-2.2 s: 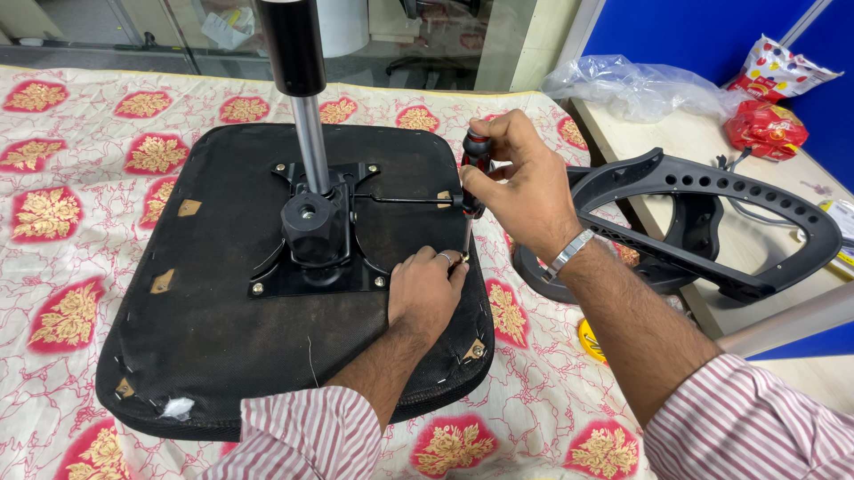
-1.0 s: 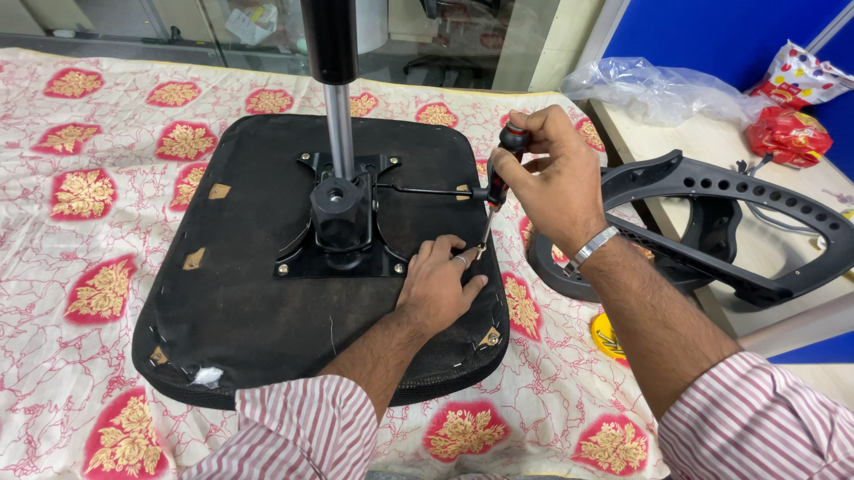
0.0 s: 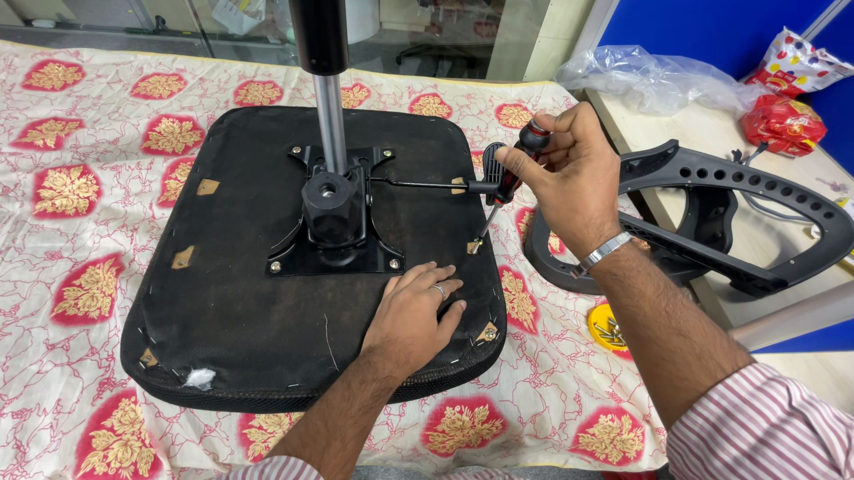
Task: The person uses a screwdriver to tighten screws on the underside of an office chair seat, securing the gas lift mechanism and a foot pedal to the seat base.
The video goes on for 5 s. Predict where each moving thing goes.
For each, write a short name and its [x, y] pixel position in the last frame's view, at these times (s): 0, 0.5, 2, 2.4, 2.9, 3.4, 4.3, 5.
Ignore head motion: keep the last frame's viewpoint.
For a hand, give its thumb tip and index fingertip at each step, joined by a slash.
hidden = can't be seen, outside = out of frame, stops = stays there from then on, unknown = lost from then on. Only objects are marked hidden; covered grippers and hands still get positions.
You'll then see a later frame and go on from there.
right hand: [513, 156]/[550, 143] [510, 149]/[539, 133] [499, 156]/[525, 131] [501, 162]/[523, 136] [497, 147]/[531, 135] [507, 148]/[538, 132] [506, 150]/[529, 131] [508, 147]/[538, 136]

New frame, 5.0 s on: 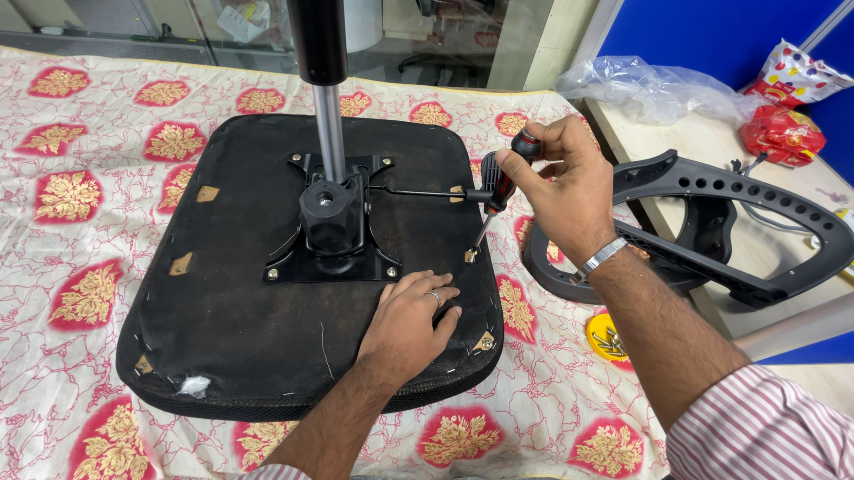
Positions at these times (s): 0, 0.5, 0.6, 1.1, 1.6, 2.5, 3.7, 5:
left hand: [454, 312]/[453, 294] [455, 313]/[454, 295] [455, 313]/[453, 295] [455, 313]/[454, 295] [455, 312]/[454, 294] [455, 312]/[454, 294] [480, 250]/[470, 238] [475, 257]/[469, 248]
right hand: [506, 157]/[536, 146] [504, 167]/[528, 151] [490, 158]/[522, 149] [500, 164]/[532, 144] [489, 167]/[517, 149] [493, 165]/[521, 145] [490, 171]/[520, 155] [504, 165]/[527, 147]

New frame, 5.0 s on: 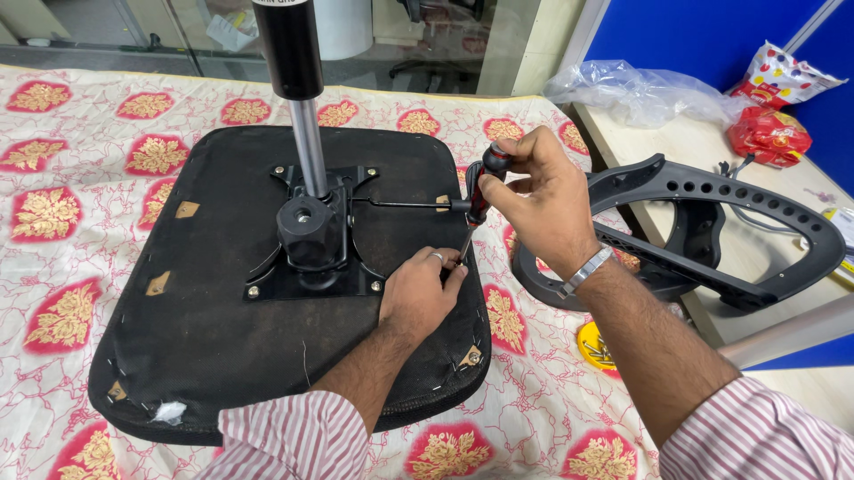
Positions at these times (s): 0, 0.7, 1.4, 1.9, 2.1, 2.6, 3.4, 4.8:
right hand: [486, 180]/[509, 161] [474, 174]/[506, 163] [474, 177]/[512, 166] [477, 177]/[507, 163] [475, 177]/[500, 156] [477, 176]/[505, 159] [479, 176]/[511, 160] [467, 183]/[487, 156]

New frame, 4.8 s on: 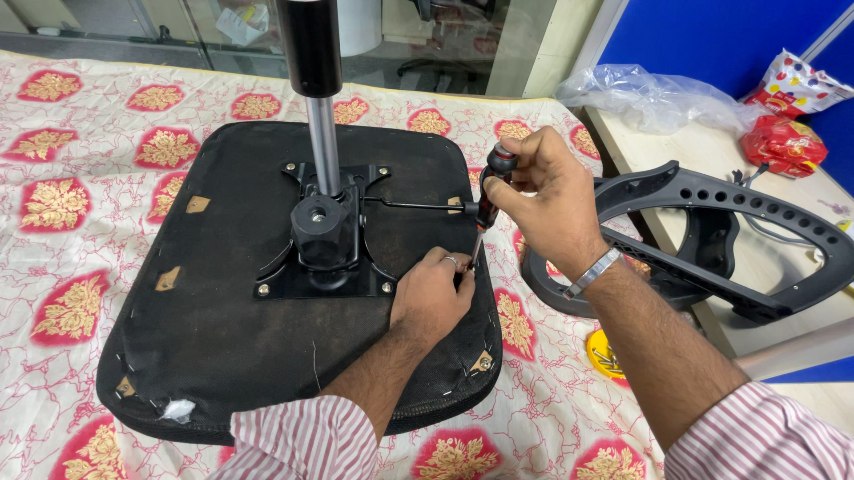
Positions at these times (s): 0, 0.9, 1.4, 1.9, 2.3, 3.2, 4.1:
right hand: [486, 182]/[507, 156] [487, 184]/[528, 166] [492, 181]/[524, 167] [496, 180]/[521, 160] [490, 183]/[518, 161] [493, 191]/[518, 161] [500, 183]/[526, 158]

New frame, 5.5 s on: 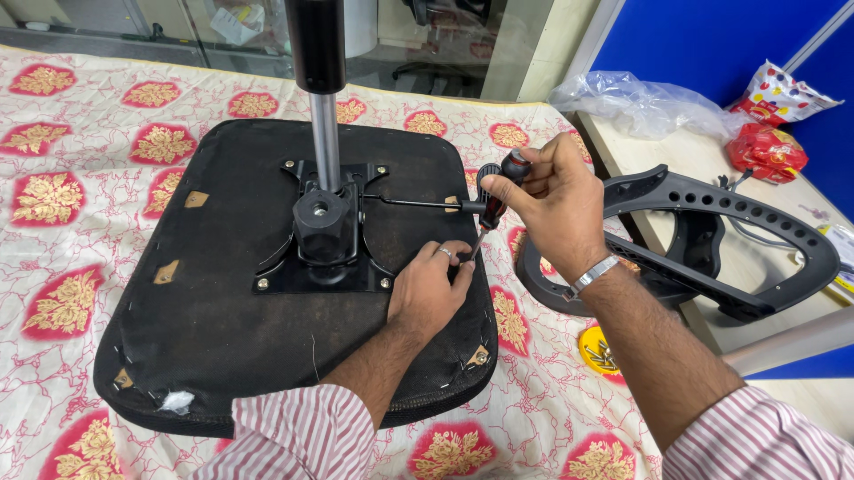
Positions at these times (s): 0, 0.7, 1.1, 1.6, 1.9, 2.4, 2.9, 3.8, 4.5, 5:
black and red screwdriver: [492, 211] [496, 211] [506, 211] [515, 218] [511, 218] [499, 204] stops
left hand: [469, 265]/[464, 250] [464, 275]/[466, 251] [494, 251]/[481, 237] [501, 248]/[491, 247] [491, 249]/[490, 242] [489, 245]/[479, 245] [479, 248]/[480, 239] stops
right hand: [495, 180]/[534, 172] [506, 188]/[534, 177] [511, 194]/[532, 176] [526, 197]/[539, 183] [504, 196]/[537, 183] [494, 182]/[514, 160] [492, 178]/[520, 169] [508, 177]/[521, 157] [505, 176]/[514, 150] [502, 181]/[516, 145]

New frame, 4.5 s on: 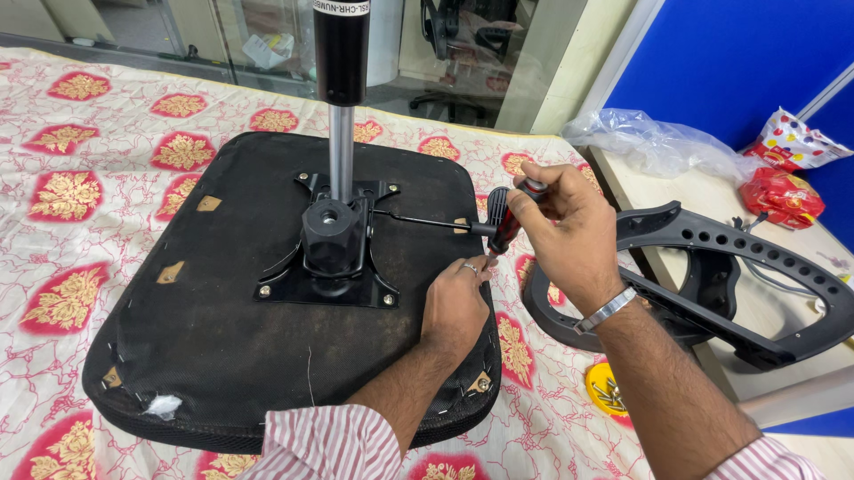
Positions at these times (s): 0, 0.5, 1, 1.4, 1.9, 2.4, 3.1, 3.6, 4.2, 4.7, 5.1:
left hand: [484, 274]/[489, 263] [484, 270]/[484, 267] [476, 263]/[483, 252] [480, 268]/[487, 269] [487, 272]/[484, 270] [494, 275]/[480, 269] [494, 275]/[485, 275] [498, 280]/[485, 264] [482, 282]/[492, 268] [475, 289]/[491, 269] [489, 281]/[481, 278]
right hand: [514, 198]/[523, 174] [511, 203]/[526, 169] [507, 209]/[534, 182] [509, 208]/[525, 179] [503, 207]/[524, 182] [502, 211]/[524, 179] [498, 213]/[512, 178] [499, 213]/[519, 166] [501, 213]/[515, 167] [497, 221]/[515, 175] [497, 221]/[516, 171]

